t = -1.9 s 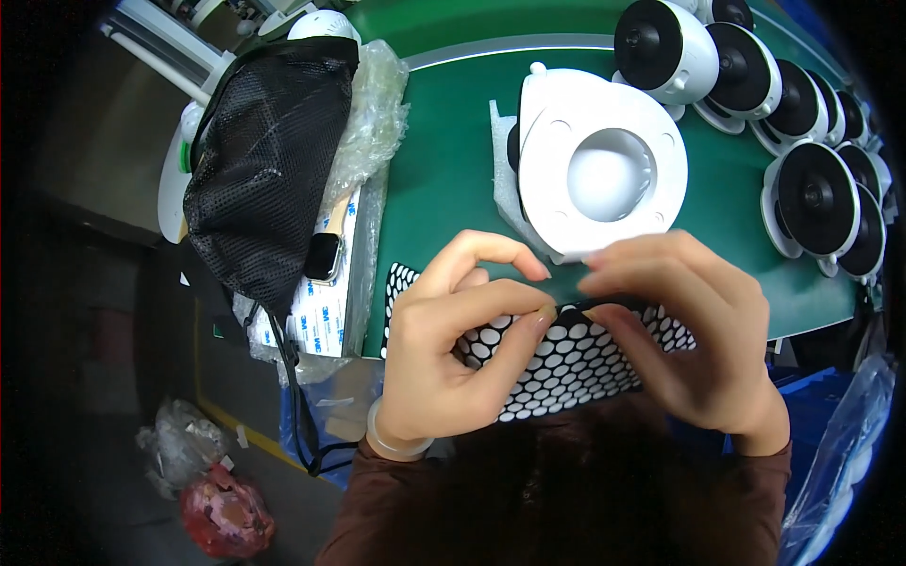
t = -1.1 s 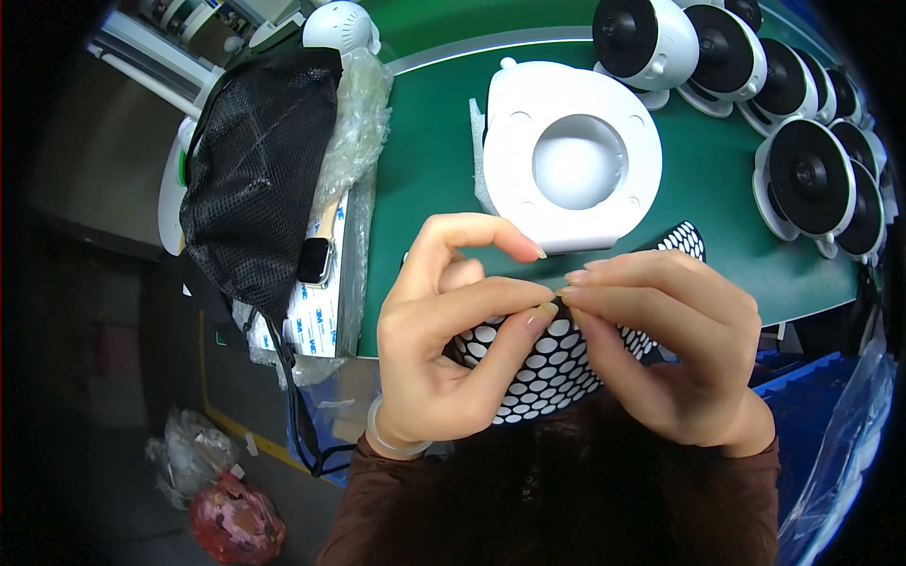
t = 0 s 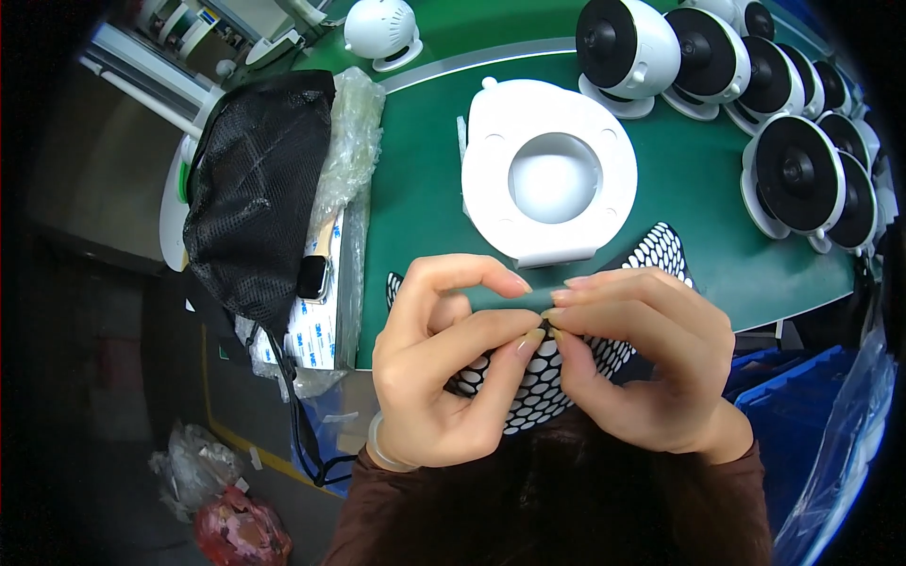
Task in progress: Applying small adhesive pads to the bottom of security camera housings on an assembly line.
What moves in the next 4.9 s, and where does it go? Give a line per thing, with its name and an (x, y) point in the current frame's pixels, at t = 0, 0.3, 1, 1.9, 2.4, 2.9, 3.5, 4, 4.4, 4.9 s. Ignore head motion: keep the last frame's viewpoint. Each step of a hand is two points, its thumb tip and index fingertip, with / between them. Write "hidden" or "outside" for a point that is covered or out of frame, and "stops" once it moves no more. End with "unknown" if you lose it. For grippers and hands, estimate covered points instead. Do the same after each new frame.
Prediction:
black sheet of white-backed adhesive dots: (542, 376) (541, 382) (545, 378) (545, 360) (541, 346) (541, 346) (561, 390) (570, 381) (562, 383) (560, 380)
small black round adhesive pad: (546, 324) (548, 320) (543, 284) (531, 250) (524, 232) (511, 233) (488, 232) stops
left hand: (513, 333)/(525, 317) (513, 336)/(524, 324) (505, 332)/(534, 295) (501, 313)/(495, 283) (522, 261)/(509, 242) (521, 263)/(504, 236) (550, 338)/(553, 322) (550, 313)/(552, 309) (550, 311)/(549, 305) (541, 302)/(537, 298)
right hand: (567, 332)/(572, 310) (571, 334)/(577, 315) (595, 324)/(575, 291) (591, 282)/(597, 262) (552, 225)/(551, 216) (547, 220)/(552, 194) (595, 355)/(587, 330) (609, 329)/(606, 310) (605, 323)/(605, 308) (601, 316)/(596, 298)

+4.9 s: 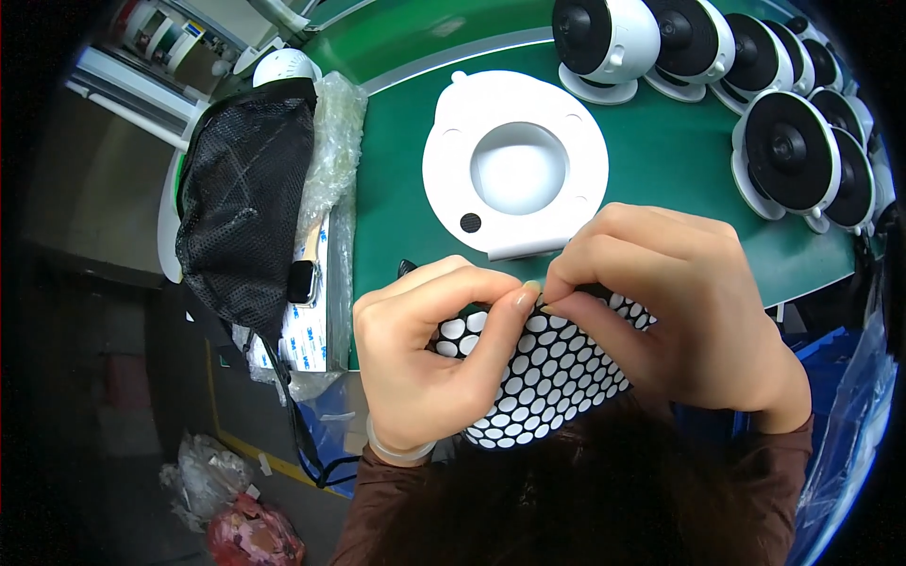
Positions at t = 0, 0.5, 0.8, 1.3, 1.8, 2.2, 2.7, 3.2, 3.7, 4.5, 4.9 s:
black sheet of white-backed adhesive dots: (541, 374) (544, 320) (544, 324) (535, 324) (573, 363) (578, 369) (574, 383) (564, 383) (541, 370) (565, 372) (569, 384)
small black round adhesive pad: (542, 303) (581, 213) (581, 212) (566, 214) stops
left hand: (517, 296)/(513, 291) (505, 279)/(501, 272) (508, 277)/(505, 272) (480, 297)/(478, 289) (536, 332)/(535, 325) (562, 327)/(565, 325) (558, 319)/(558, 319) (539, 316)/(539, 316) (516, 314)/(522, 303) (542, 333)/(552, 313) (544, 338)/(556, 318)
right hand: (581, 307)/(573, 289) (602, 207)/(603, 198) (600, 203)/(603, 196) (605, 195)/(610, 169) (619, 316)/(621, 298) (614, 332)/(616, 316) (611, 323)/(614, 311) (592, 324)/(602, 311) (578, 320)/(575, 290) (615, 332)/(601, 304) (609, 337)/(614, 312)

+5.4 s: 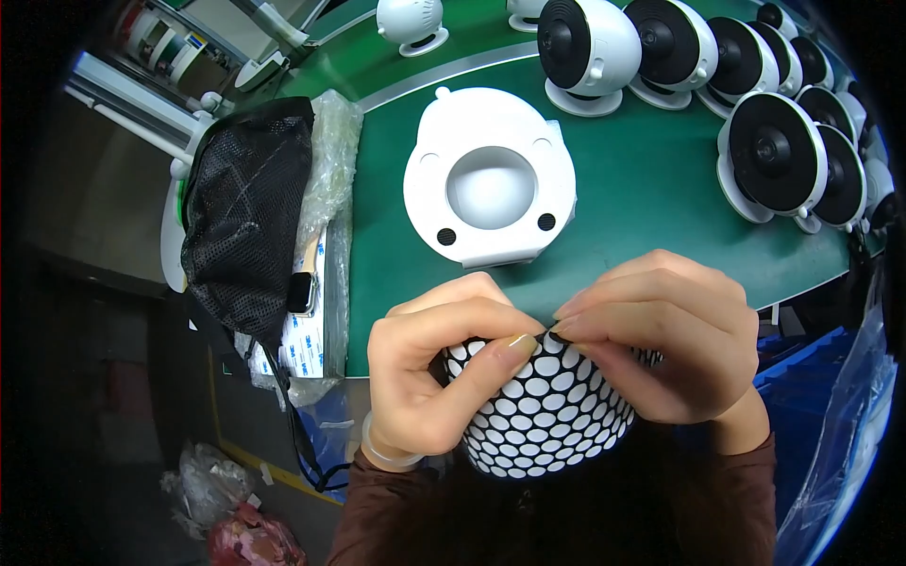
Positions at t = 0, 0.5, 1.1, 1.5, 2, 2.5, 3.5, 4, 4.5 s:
black sheet of white-backed adhesive dots: (545, 403) (542, 385) (549, 378) (538, 348) (520, 339) (520, 339) (520, 339) (504, 368) (524, 366)
white round camera housing with stand: (411, 21) (411, 21) (411, 21) (411, 21) (411, 21) (411, 21) outside outside (699, 145)
small black round adhesive pad: (552, 333) (557, 283) (569, 318) (573, 142) (539, 147) (528, 153) (528, 165) stops
left hand: (519, 348)/(528, 332) (522, 333)/(549, 285) (515, 340)/(546, 316) (462, 300)/(426, 261) (461, 260)/(459, 248) (458, 262)/(456, 253) (478, 323)/(470, 315) (485, 351)/(481, 333) (497, 340)/(506, 315)
right hand: (592, 334)/(581, 324) (613, 306)/(584, 281) (588, 313)/(584, 297) (595, 147)/(595, 144) (570, 145)/(577, 140) (562, 146)/(578, 129) outside unknown

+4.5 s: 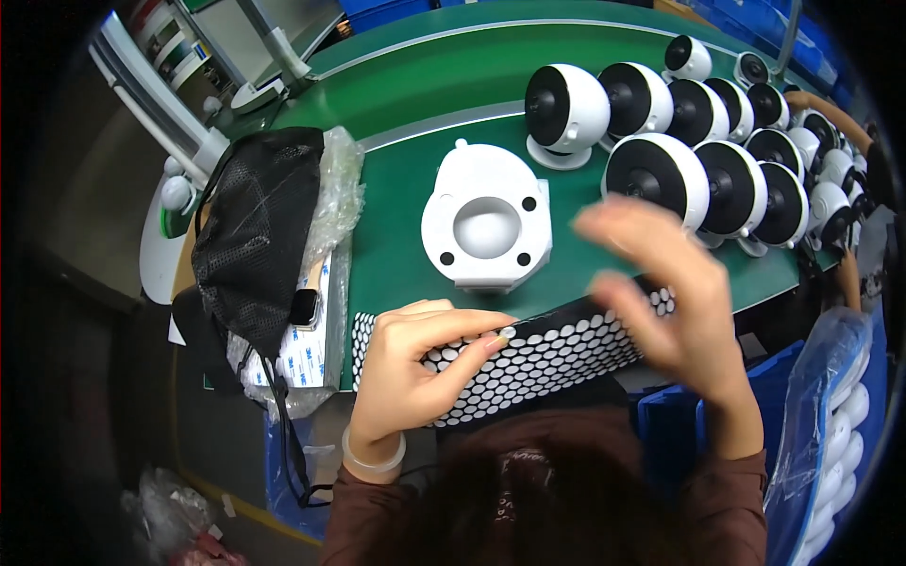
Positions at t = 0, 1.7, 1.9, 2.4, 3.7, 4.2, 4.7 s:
black sheet of white-backed adhesive dots: (517, 362) (520, 383) (519, 381) (486, 348) (493, 333) (474, 359) (468, 365)
white round camera housing with stand: (486, 216) (486, 216) (486, 216) (486, 216) (490, 212) (438, 101) (404, 72)
small black round adhesive pad: hidden (526, 327) (529, 322) (476, 212) (470, 201) hidden hidden
left hand: (493, 342)/(501, 320) (499, 337)/(508, 325) (498, 337)/(511, 322) (469, 312)/(468, 301) (482, 292)/(479, 286) (444, 349)/(446, 338) (458, 351)/(458, 342)
right hand: (610, 276)/(607, 213) (559, 335)/(551, 321) (559, 327)/(553, 316) (513, 210)/(511, 199) (479, 183)/(477, 154) (413, 67)/(418, 59) (446, 90)/(446, 93)

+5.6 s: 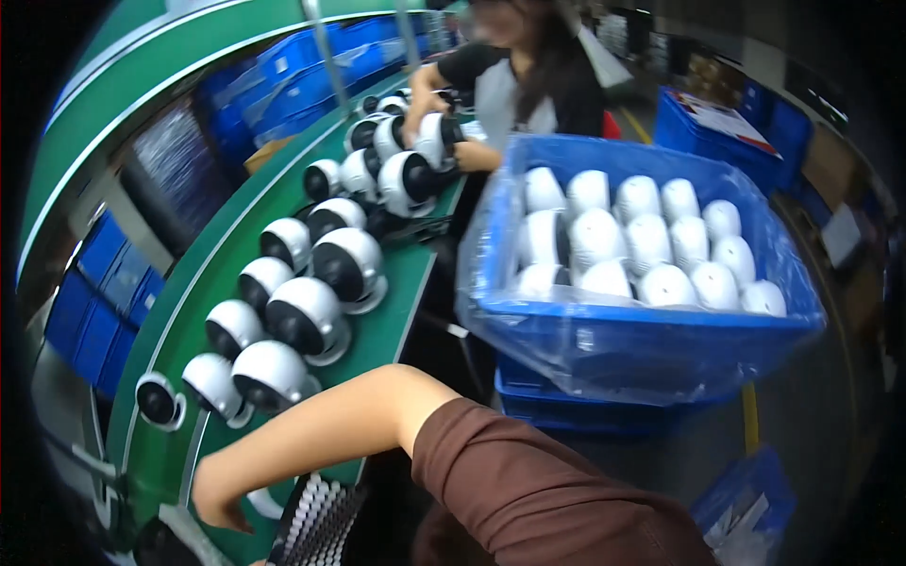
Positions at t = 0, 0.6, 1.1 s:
black sheet of white-backed adhesive dots: (319, 524) (340, 527) (329, 542)
white foam ring holder: (263, 502) (271, 477) (271, 477)
left hand: outside/(264, 561) (303, 549)/(298, 546) (326, 534)/(319, 525)
right hand: (252, 530)/(237, 509) (262, 439)/(219, 423) (316, 526)/(277, 521)

